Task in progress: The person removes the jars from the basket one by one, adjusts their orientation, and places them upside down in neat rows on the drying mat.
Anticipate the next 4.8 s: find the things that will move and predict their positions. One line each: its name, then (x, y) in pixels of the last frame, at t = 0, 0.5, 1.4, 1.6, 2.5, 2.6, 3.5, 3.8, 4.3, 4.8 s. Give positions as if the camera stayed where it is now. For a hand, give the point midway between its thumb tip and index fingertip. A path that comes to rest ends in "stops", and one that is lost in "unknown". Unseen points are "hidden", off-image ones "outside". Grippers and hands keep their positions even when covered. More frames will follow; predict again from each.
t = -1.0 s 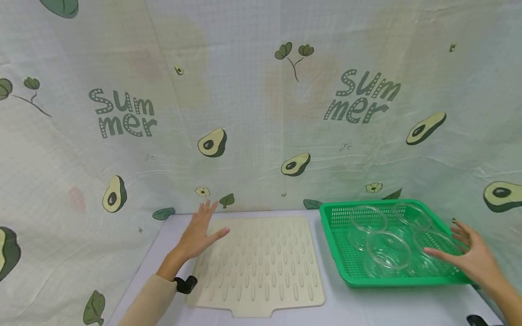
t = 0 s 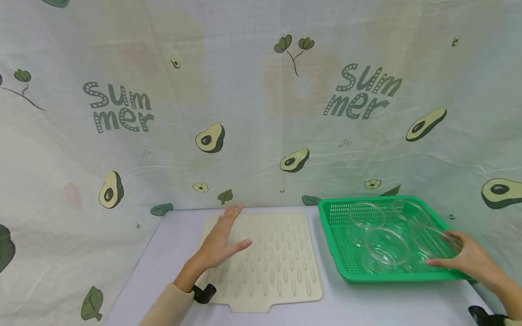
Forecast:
clear plastic jar: (428, 250) (428, 250) (445, 241) (445, 239) (414, 225) (399, 223) (332, 220) (311, 222) (294, 226) (286, 229)
left hand: (246, 226) (253, 227) (264, 227) (265, 227) (275, 222) (280, 221) (308, 219) (308, 217) (301, 218) (294, 223)
right hand: (447, 245) (446, 246) (461, 231) (461, 230) (423, 221) (410, 221) (333, 222) (315, 225) (297, 226) (290, 231)

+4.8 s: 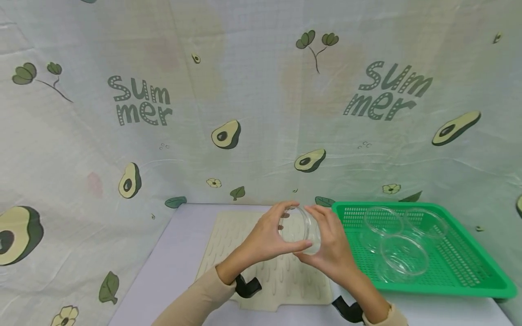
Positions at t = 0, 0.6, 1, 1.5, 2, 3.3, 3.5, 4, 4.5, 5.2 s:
clear plastic jar: (300, 231) (297, 226) (292, 220) (293, 216) (297, 217) (299, 215) (300, 213) (290, 211) (279, 210) (257, 211)
left hand: (308, 225) (299, 222) (285, 216) (278, 210) (278, 208) (267, 204) (257, 205) (239, 224) (228, 244) (223, 259)
right hand: (303, 233) (305, 231) (319, 221) (320, 220) (319, 217) (321, 213) (321, 211) (311, 210) (298, 211) (272, 206)

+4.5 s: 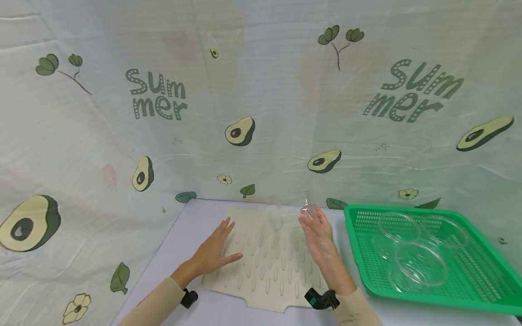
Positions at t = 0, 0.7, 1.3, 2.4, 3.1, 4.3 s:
clear plastic jar: (292, 211) (269, 210) (253, 212) (245, 215) stops
left hand: (238, 242) (232, 256) (231, 266) unknown
right hand: (311, 212) (284, 206) (263, 203) (247, 208) (247, 208) (286, 191)

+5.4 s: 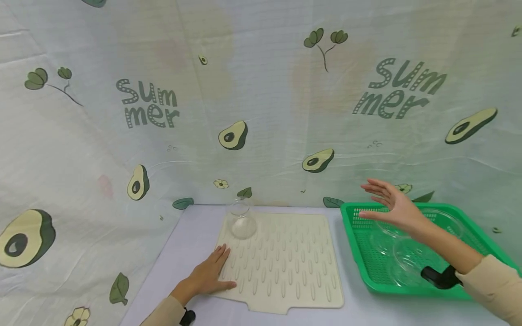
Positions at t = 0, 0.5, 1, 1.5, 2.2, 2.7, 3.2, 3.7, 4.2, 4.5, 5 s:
clear plastic jar: (414, 264) (414, 264) (414, 264) (414, 264) (415, 264) (415, 263) (415, 262) (419, 258) (432, 248) (433, 240) (416, 230)
right hand: (368, 197) (407, 212) (430, 233) (435, 251) (431, 257) (426, 259) (425, 259) (429, 255) (441, 245) (443, 233) (424, 223)

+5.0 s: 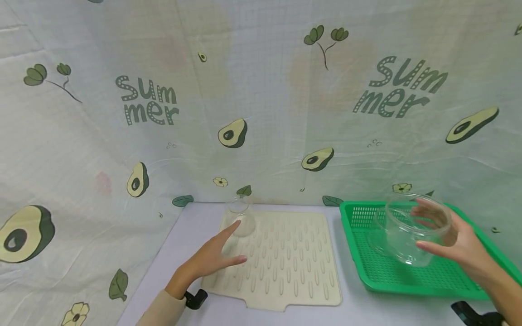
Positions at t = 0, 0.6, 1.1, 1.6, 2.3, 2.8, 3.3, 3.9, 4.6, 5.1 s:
clear plastic jar: (415, 230) (379, 221) (357, 212) (334, 205) (315, 207) (307, 209) (304, 211) (307, 206) (303, 200) (305, 199)
left hand: (243, 242) (270, 220) (297, 208) (317, 199) (316, 197) (313, 201) (308, 204) (297, 199) (286, 189) (285, 188)
right hand: (423, 223) (387, 215) (361, 211) (339, 208) (316, 210) (309, 213) (306, 215) (326, 201) (332, 203) (328, 204)

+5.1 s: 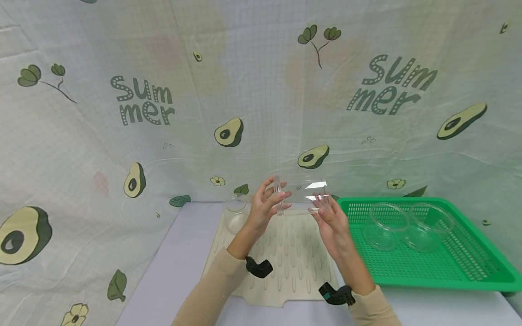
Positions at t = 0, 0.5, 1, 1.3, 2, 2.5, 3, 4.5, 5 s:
clear plastic jar: (301, 196) (304, 198) (305, 200) (305, 200) (305, 200) (302, 200) (296, 205) (288, 214) (285, 215)
left hand: (282, 186) (284, 187) (285, 189) (284, 190) (270, 198) (248, 210) (229, 224) (229, 259) (227, 265)
right hand: (324, 200) (323, 197) (324, 196) (324, 196) (325, 194) (321, 194) (311, 198) (297, 205) (292, 206)

